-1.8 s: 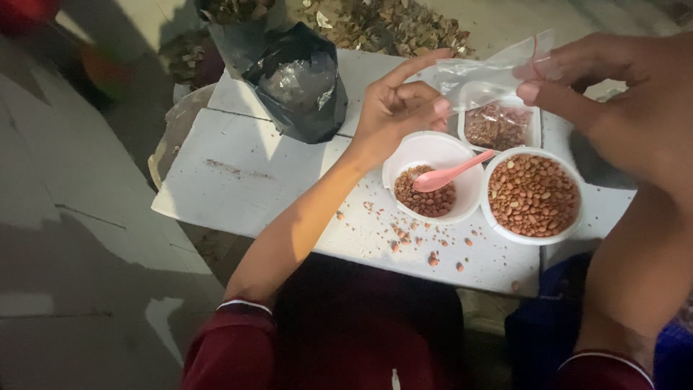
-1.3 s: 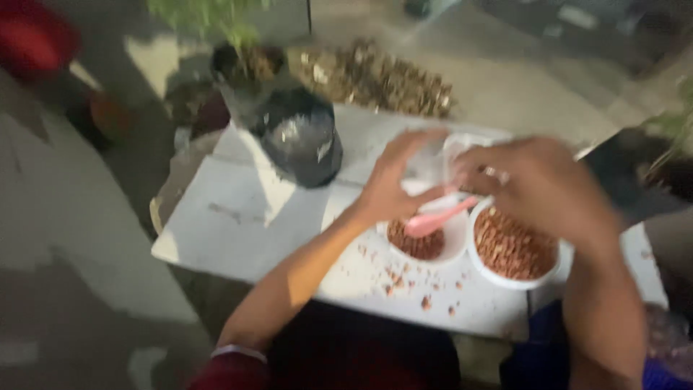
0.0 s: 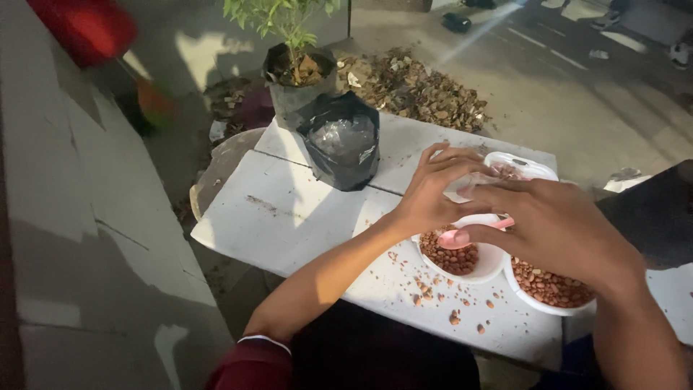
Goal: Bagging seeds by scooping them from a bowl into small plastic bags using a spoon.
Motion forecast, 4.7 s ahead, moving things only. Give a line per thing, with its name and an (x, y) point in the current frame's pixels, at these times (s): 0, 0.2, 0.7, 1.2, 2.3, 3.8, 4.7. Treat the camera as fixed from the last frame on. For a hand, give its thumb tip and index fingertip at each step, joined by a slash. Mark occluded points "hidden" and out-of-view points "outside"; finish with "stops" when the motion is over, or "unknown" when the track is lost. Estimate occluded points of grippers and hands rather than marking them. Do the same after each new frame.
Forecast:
small clear zip bag: (468, 188) (464, 189) (466, 201) (471, 195) (476, 202) (485, 184) (487, 192)
left hand: (495, 209)/(491, 178) (489, 203)/(477, 189) (473, 211)/(489, 190) (498, 218)/(502, 177) (501, 208)/(507, 176) (484, 179)/(488, 167) (486, 184)/(493, 177)
right hand: (458, 241)/(464, 216) (450, 237)/(467, 215) (431, 241)/(478, 238) (456, 239)/(465, 228) (473, 227)/(465, 213) (506, 180)/(500, 168) (508, 191)/(502, 178)

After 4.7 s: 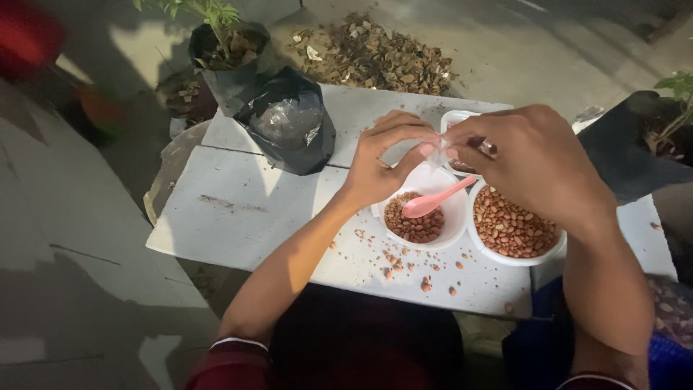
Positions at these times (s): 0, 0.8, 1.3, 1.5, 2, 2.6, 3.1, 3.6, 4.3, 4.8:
small clear zip bag: (435, 156) (445, 143) (444, 157) (447, 162) (439, 156) (420, 134) (423, 138) stops
pink plastic spoon: (436, 198) (436, 198) (436, 198) (436, 198) (436, 198) (436, 198) (433, 201) (434, 200) (434, 184) (437, 175)
left hand: (432, 148)/(439, 140) (426, 140)/(425, 111) (438, 155)/(434, 120) (443, 163)/(439, 123) (447, 178)/(443, 124) (432, 146)/(427, 115) (434, 151)/(430, 118) (433, 154)/(428, 118) (440, 154)/(438, 121) (445, 155)/(435, 116)
right hand: (456, 152)/(449, 139) (471, 149)/(470, 135) (463, 162)/(453, 148) (458, 168)/(451, 156) (462, 159)/(456, 149) (460, 168)/(468, 169) (448, 185)/(468, 178) (445, 200)/(440, 191) (443, 172)/(443, 161) (453, 163)/(482, 169)

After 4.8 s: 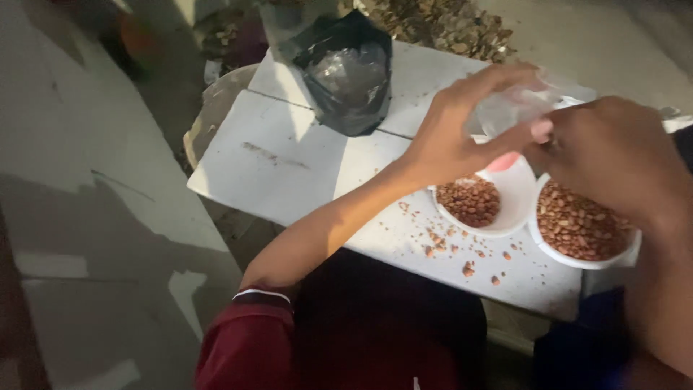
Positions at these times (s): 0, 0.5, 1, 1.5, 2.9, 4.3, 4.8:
small clear zip bag: (513, 110) (434, 210) (445, 218) (445, 220) (437, 217) (433, 212) (432, 209)
pink plastic spoon: (511, 155) (513, 171) (506, 168) (495, 182) (500, 181) (499, 174) (525, 162)
left hand: (539, 131)/(538, 84) (450, 223)/(438, 191) (464, 234)/(454, 198) (464, 236)/(455, 199) (458, 234)/(449, 202) (452, 221)/(446, 197) (451, 223)/(437, 196)
right hand: (530, 144)/(562, 155) (526, 169)/(534, 161) (516, 173)/(519, 172) (509, 184)/(510, 177) (516, 170)/(510, 180) (508, 178)/(506, 168) (531, 159)/(522, 162)

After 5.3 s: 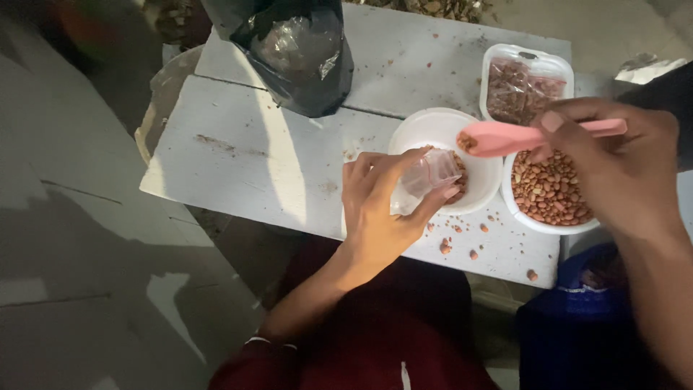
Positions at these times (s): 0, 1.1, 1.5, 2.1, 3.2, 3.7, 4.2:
small clear zip bag: (426, 179) (412, 186) (401, 195) (403, 196) (411, 198) (405, 197) (405, 202)
pink plastic spoon: (533, 134) (515, 131) (458, 154) (493, 135) (484, 153) (484, 156) (481, 163)
left hand: (454, 188)/(426, 155) (438, 192)/(412, 164) (426, 201)/(400, 173) (426, 206)/(406, 172) (430, 217)/(412, 173) (424, 214)/(406, 174) (426, 218)/(406, 173)
right hand: (543, 115)/(537, 124) (529, 115)/(519, 119) (466, 150)/(461, 147) (508, 118)/(497, 126) (504, 131)/(493, 144) (504, 134)/(495, 149) (502, 143)/(491, 153)

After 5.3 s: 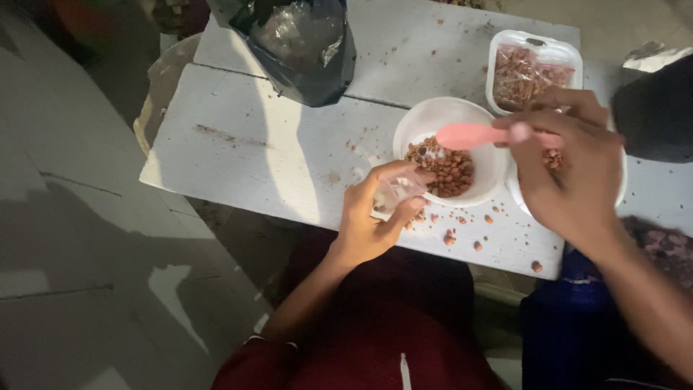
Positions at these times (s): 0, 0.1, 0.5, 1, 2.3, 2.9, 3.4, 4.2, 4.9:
small clear zip bag: (398, 191) (396, 191) (403, 191) (386, 183) (397, 193) (387, 187) (382, 184) (383, 180) (368, 204)
pink plastic spoon: (498, 135) (484, 132) (459, 153) (496, 124) (459, 167) (456, 144) stops
left hand: (420, 200)/(413, 167) (414, 198)/(412, 166) (429, 201)/(420, 166) (417, 194)/(408, 165) (426, 200)/(410, 187) (416, 192)/(400, 168) (416, 189)/(396, 167) (415, 184)/(394, 169) (402, 194)/(389, 182)
right hand: (515, 125)/(496, 126) (495, 129)/(487, 122) (467, 148)/(460, 149) (519, 102)/(499, 110) (487, 163)/(480, 163) (477, 162)/(487, 145) (423, 232)/(405, 219) (502, 190)/(495, 178) outside

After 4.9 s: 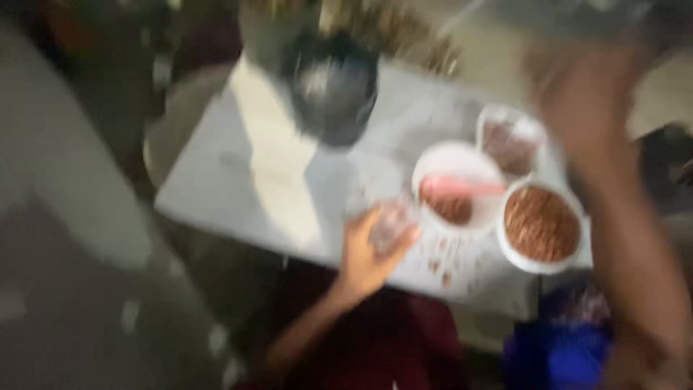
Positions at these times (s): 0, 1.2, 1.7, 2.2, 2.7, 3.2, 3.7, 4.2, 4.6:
small clear zip bag: (390, 225) hidden (408, 186) (422, 191) (401, 205) (386, 215) (378, 203) (411, 190) (409, 185)
pink plastic spoon: (459, 188) (468, 185) (497, 165) (490, 146) (484, 150) (527, 135) (531, 128) (518, 135) (519, 121)
left hand: (422, 219)/(410, 208) (419, 252)/(383, 258) (440, 193)/(423, 166) (452, 194)/(439, 175) unknown
right hand: (557, 46)/(558, 62) (503, 200)/(470, 173) (507, 181)/(495, 164) (496, 158)/(488, 143) (502, 168)/(491, 149) (536, 147)/(521, 132) (535, 131)/(528, 120) (539, 137)/(532, 130) (536, 122)/(535, 122)

